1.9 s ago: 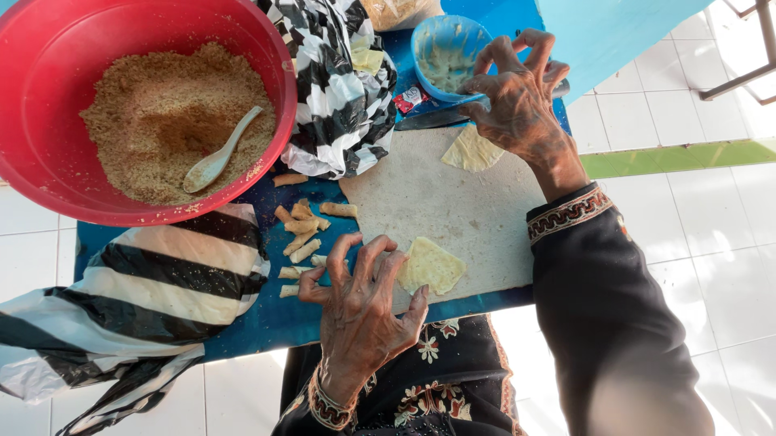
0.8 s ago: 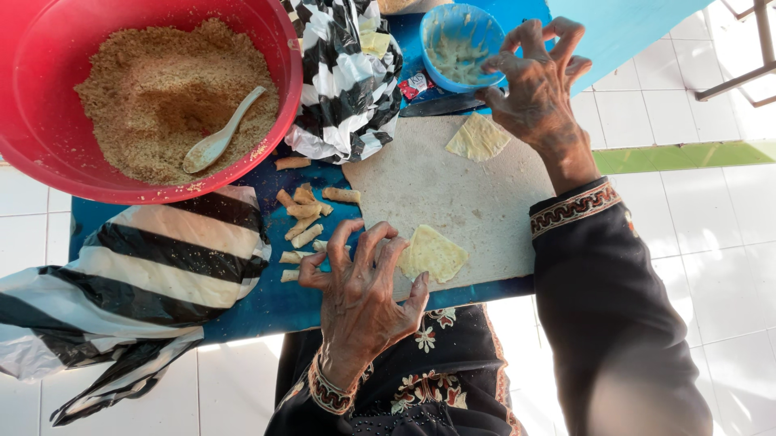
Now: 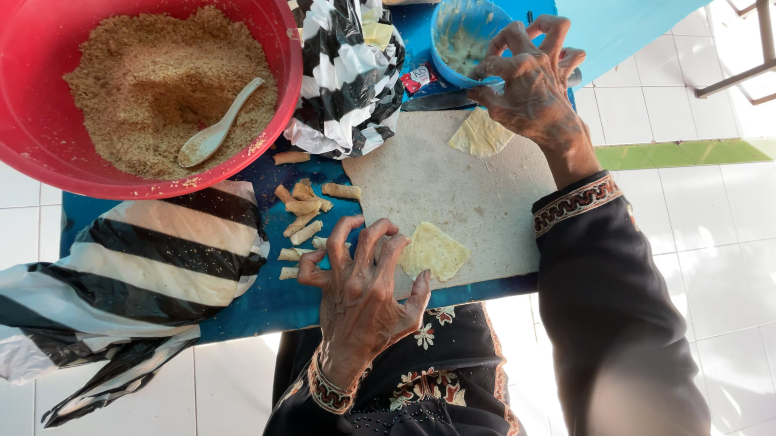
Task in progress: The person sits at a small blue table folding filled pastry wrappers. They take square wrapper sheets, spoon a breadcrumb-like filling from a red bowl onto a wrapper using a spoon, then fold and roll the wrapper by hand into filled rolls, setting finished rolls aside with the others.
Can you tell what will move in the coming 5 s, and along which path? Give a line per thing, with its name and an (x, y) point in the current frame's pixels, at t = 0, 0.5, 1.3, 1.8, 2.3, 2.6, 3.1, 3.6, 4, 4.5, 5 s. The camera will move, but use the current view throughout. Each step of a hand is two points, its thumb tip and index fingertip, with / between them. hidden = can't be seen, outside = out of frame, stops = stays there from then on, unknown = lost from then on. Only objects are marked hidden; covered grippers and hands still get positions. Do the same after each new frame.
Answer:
left hand: (425, 277)/(402, 243) (426, 276)/(403, 244) (414, 271)/(402, 245) (415, 273)/(403, 249) (408, 267)/(398, 255) (406, 266)/(399, 255) (405, 266)/(396, 260) (403, 266)/(396, 261) (404, 255)/(395, 253) (411, 252)/(399, 241) (421, 267)/(403, 245)
right hand: (473, 109)/(480, 83) (479, 106)/(490, 83) (476, 108)/(496, 86) (457, 239)/(457, 214) (445, 263)/(422, 236) (461, 256)/(429, 224) (458, 248)/(426, 231) (460, 260)/(429, 247) (459, 299)/(441, 289) (282, 82)/(253, 73) (241, 90)/(242, 93)

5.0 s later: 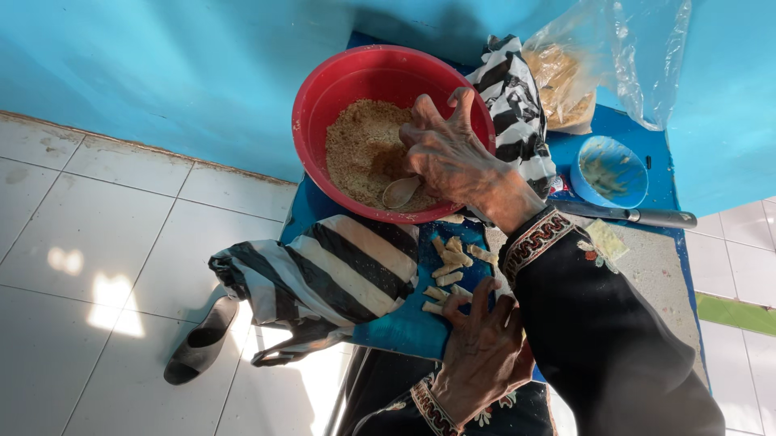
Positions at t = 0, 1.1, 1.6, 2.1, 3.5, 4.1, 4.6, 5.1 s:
white soup spoon: (406, 188) (435, 160) (425, 167) (441, 164) (573, 321) (552, 331) (552, 333) (564, 333)
left hand: (525, 349)/(512, 324) (533, 340)/(521, 313) (530, 342)/(517, 319) (531, 338)/(522, 314) (512, 333)/(518, 318) (508, 342)/(503, 325) stops
right hand: (420, 169)/(419, 171) (443, 157)/(454, 156) (433, 165)/(445, 157) (465, 152)/(473, 169) (599, 321)/(595, 322) (580, 349)/(576, 330) (583, 351)/(576, 333) (595, 351)/(593, 339)

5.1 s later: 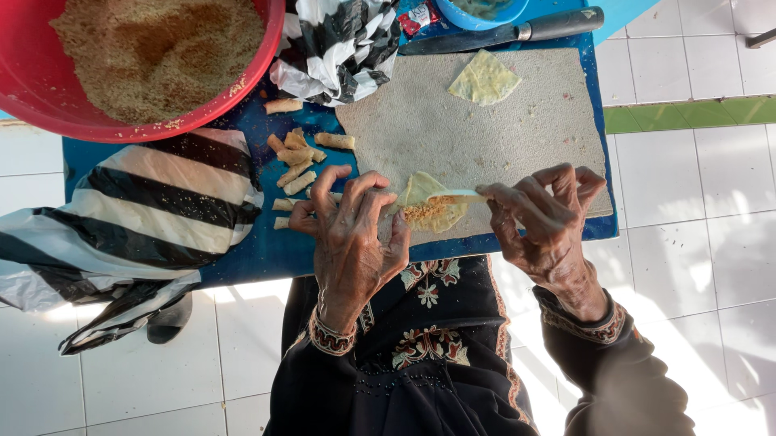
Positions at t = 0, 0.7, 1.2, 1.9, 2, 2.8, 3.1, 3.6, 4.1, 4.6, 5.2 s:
white soup spoon: (450, 194) (207, 50) (223, 77) stops
pale yellow pastry wrapper: (432, 206) (429, 204) (426, 203) (414, 207) (413, 207) (411, 200) stops
left hand: (399, 218)/(389, 205) (396, 214)/(388, 200) (387, 225)/(384, 207) (395, 225)/(392, 215) (398, 227)/(396, 214) (400, 234)/(405, 217) (400, 226)/(404, 213) (412, 245)/(402, 218) (401, 226)/(405, 212) (405, 230)/(409, 214) (402, 222)/(409, 208)
right hand: (489, 202)/(483, 190) (273, 72)/(236, 45) (462, 210)/(468, 193) (439, 218)/(450, 204) (436, 218)/(446, 204) (426, 234)/(424, 213) (430, 244)/(423, 216) (430, 229)/(427, 208) (438, 242)/(426, 210) (439, 238)/(425, 215) (427, 223)/(427, 209)

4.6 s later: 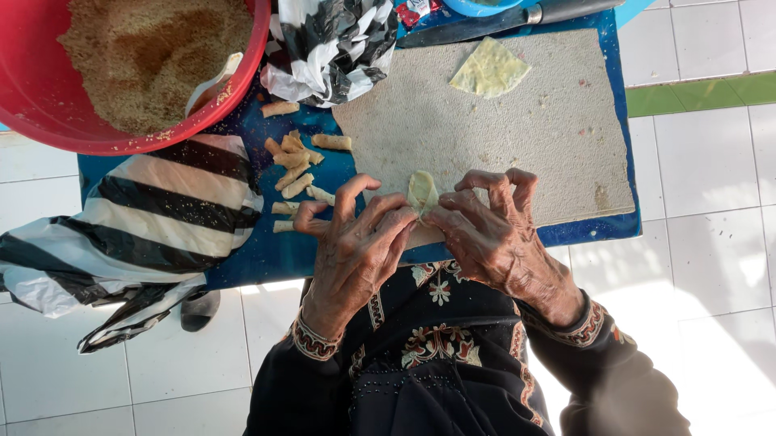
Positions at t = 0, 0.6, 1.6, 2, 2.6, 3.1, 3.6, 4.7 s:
pale yellow pastry wrapper: (422, 196) (422, 193) (421, 191) (422, 189) (416, 186) (419, 183) stops
left hand: (411, 228)/(414, 212) (407, 220)/(413, 206) (413, 227)/(416, 210) (413, 222)/(414, 202) (408, 221)/(415, 194) (408, 216)/(410, 193) (406, 209)/(408, 192) (408, 199)/(405, 177)
right hand: (446, 236)/(430, 213) (432, 220)/(431, 207) (433, 224)/(428, 201) (437, 219)/(427, 198) (429, 211)/(424, 190) (424, 218)/(425, 189) (426, 212)/(425, 183) (428, 197)/(425, 171)

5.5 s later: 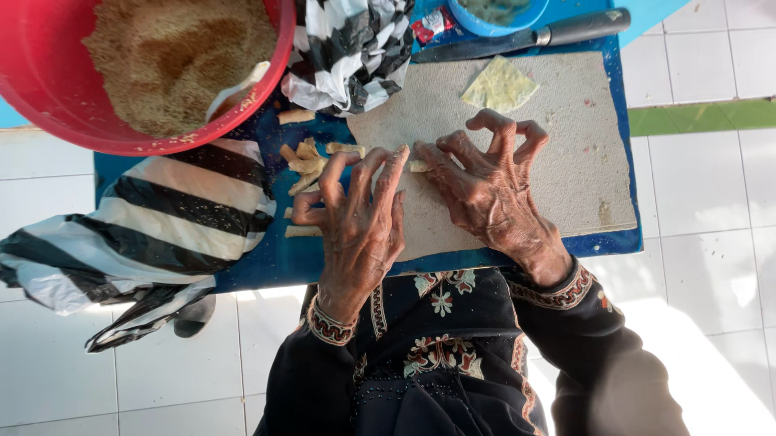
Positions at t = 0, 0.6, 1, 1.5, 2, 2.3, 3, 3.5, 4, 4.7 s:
pale yellow pastry wrapper: (416, 166) (358, 194) (336, 185) (307, 173) stops
pale yellow pastry wrapper: (500, 86) (500, 86) (493, 84) (486, 83) (402, 142) (428, 187) (435, 206) stops
left hand: (398, 194)/(402, 151) (359, 208)/(355, 181) (398, 200)/(386, 162) (414, 205)/(403, 173) (419, 203)/(380, 168) (417, 214)/(412, 201) (420, 231)/(411, 218) (431, 234)/(412, 218) (437, 238)/(414, 215) (437, 238)/(415, 217)
right hand: (425, 182)/(420, 145) (490, 139)/(495, 125) (530, 98)/(534, 86) (507, 82)/(511, 71) (443, 130)/(446, 119) (460, 188)/(464, 174) (465, 202)/(442, 186) (497, 51)/(500, 29) (492, 57)/(496, 23) (499, 48)/(507, 21)

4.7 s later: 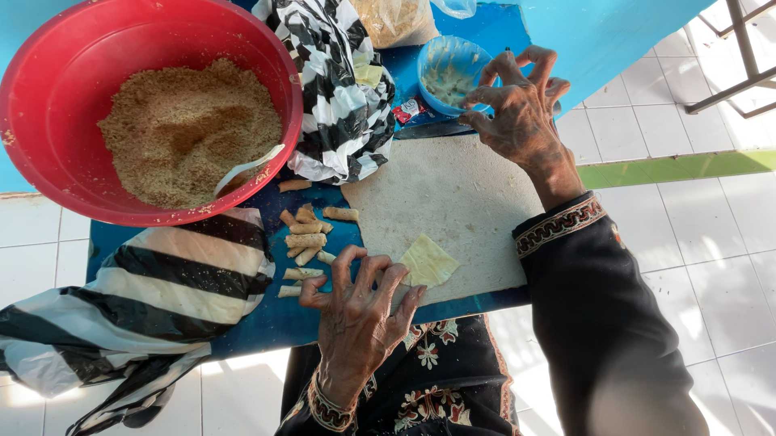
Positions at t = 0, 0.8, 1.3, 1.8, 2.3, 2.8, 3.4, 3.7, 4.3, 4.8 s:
white soup spoon: (249, 167) (249, 167) (249, 167) (249, 167) (249, 167) (249, 167) (249, 167) (235, 161) (240, 122) (262, 117)
left hand: (423, 294)/(402, 275) (419, 292)/(402, 280) (416, 286)/(402, 274) (413, 286)/(399, 275) (414, 286)/(399, 279) (411, 283)/(400, 276) (413, 275)/(404, 267) (411, 271)/(405, 265) (417, 281)/(409, 266) (413, 276)/(405, 268)
right hand: (461, 129)/(466, 109) (432, 255)/(417, 237) (449, 266)/(424, 247) (450, 263)/(419, 255) (454, 261)/(422, 247) (459, 269)/(425, 254) (429, 239)/(402, 212) (276, 149)/(255, 132) (267, 98)/(271, 102) (320, 87)/(309, 91)

